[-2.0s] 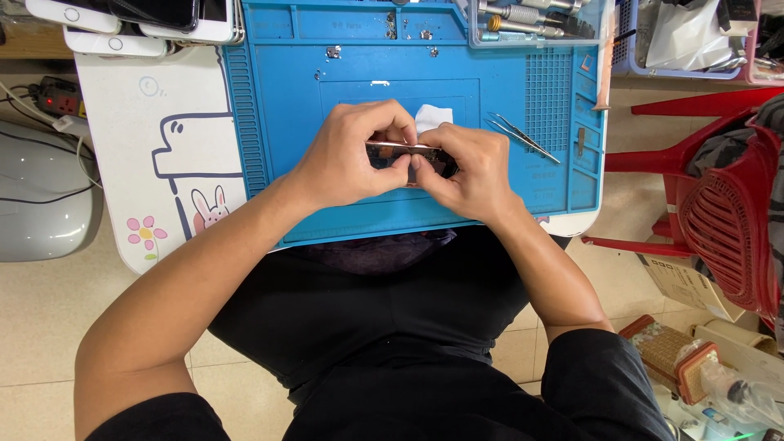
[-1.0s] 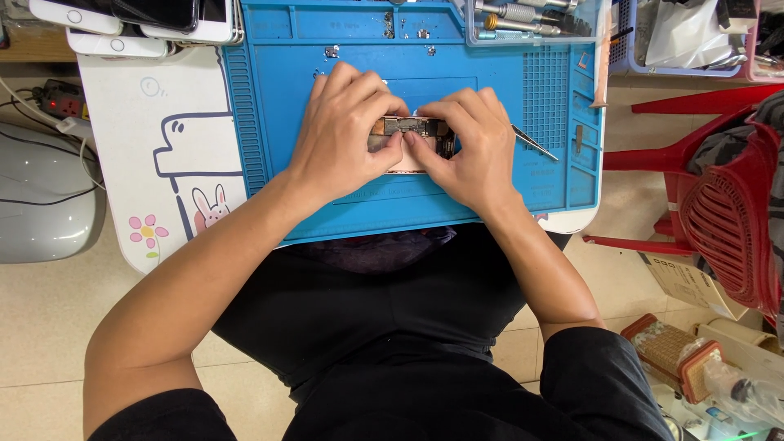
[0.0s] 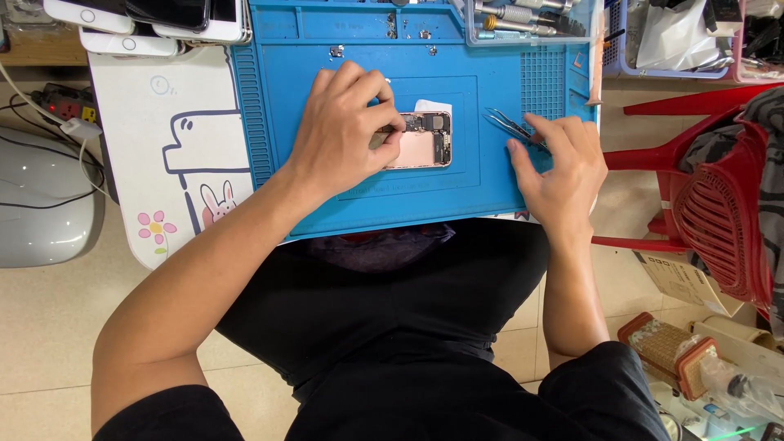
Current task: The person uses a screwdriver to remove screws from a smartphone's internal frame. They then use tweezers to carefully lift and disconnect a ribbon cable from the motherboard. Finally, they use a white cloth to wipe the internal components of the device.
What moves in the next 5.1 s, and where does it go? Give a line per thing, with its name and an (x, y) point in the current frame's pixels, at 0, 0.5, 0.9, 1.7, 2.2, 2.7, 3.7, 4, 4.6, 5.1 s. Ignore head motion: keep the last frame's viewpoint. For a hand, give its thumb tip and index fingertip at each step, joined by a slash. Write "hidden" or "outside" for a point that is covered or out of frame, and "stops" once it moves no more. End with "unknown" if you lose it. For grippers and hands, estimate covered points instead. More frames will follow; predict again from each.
metal tweezers: (519, 131) (506, 132) (472, 135) (461, 130) (459, 128) (459, 129) (455, 129) (456, 131) (452, 130) (449, 129)
right hand: (514, 137)/(527, 117) (500, 129)/(497, 122) (459, 128)/(457, 126) (455, 131)/(454, 131) stops

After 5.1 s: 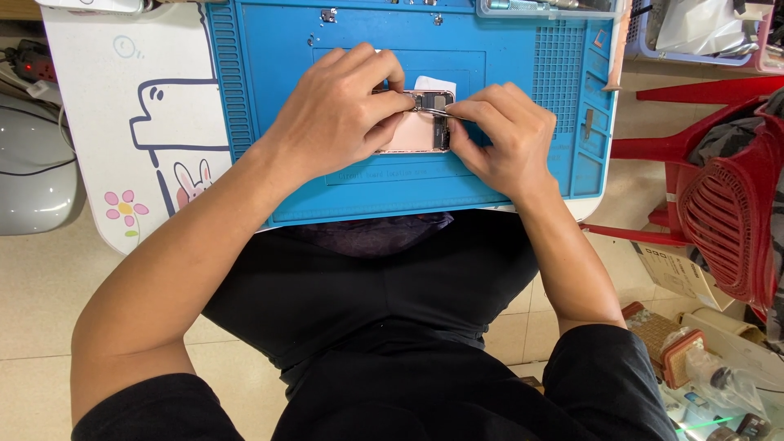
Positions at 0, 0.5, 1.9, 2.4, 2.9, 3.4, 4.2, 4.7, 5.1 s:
metal tweezers: (452, 115) (451, 115) (454, 116) (455, 116) (462, 118) (469, 120) (453, 115) stops
left hand: (405, 102)/(402, 105) (397, 99)/(389, 116) (395, 98)/(386, 116) (391, 92)/(384, 113) (389, 92)/(384, 113) (390, 92)/(387, 113) (399, 91)/(388, 116) stops

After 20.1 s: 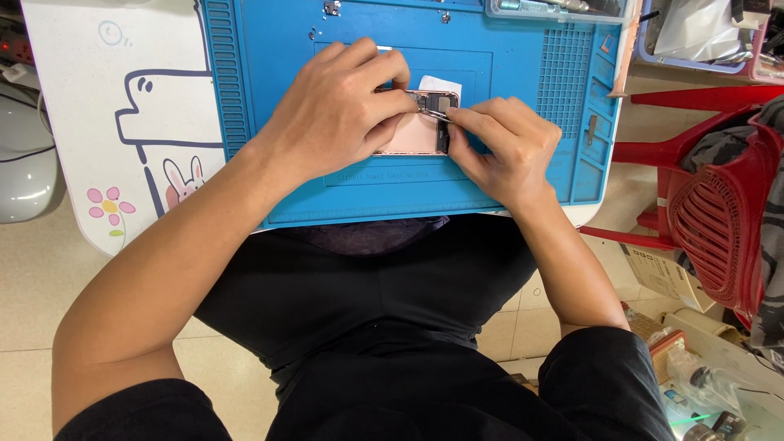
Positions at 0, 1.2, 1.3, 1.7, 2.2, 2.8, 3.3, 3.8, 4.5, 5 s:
metal tweezers: (452, 120) (452, 119) (452, 120) (469, 117) (487, 111) (488, 108) (492, 91) (483, 92) (484, 96) (478, 98)
left hand: (401, 98)/(405, 107) (399, 91)/(398, 114) (400, 91)/(398, 112) (390, 89)/(387, 117) (412, 100)/(397, 112) (402, 112)/(409, 117) stops
right hand: (458, 112)/(452, 115) (458, 112)/(450, 116) (460, 112)/(451, 116) (467, 109)/(463, 110) (480, 105)/(480, 108) (477, 98)/(484, 102) (487, 83)/(482, 94) (484, 90)/(485, 109) (488, 94)/(484, 113) (479, 100)/(479, 115)

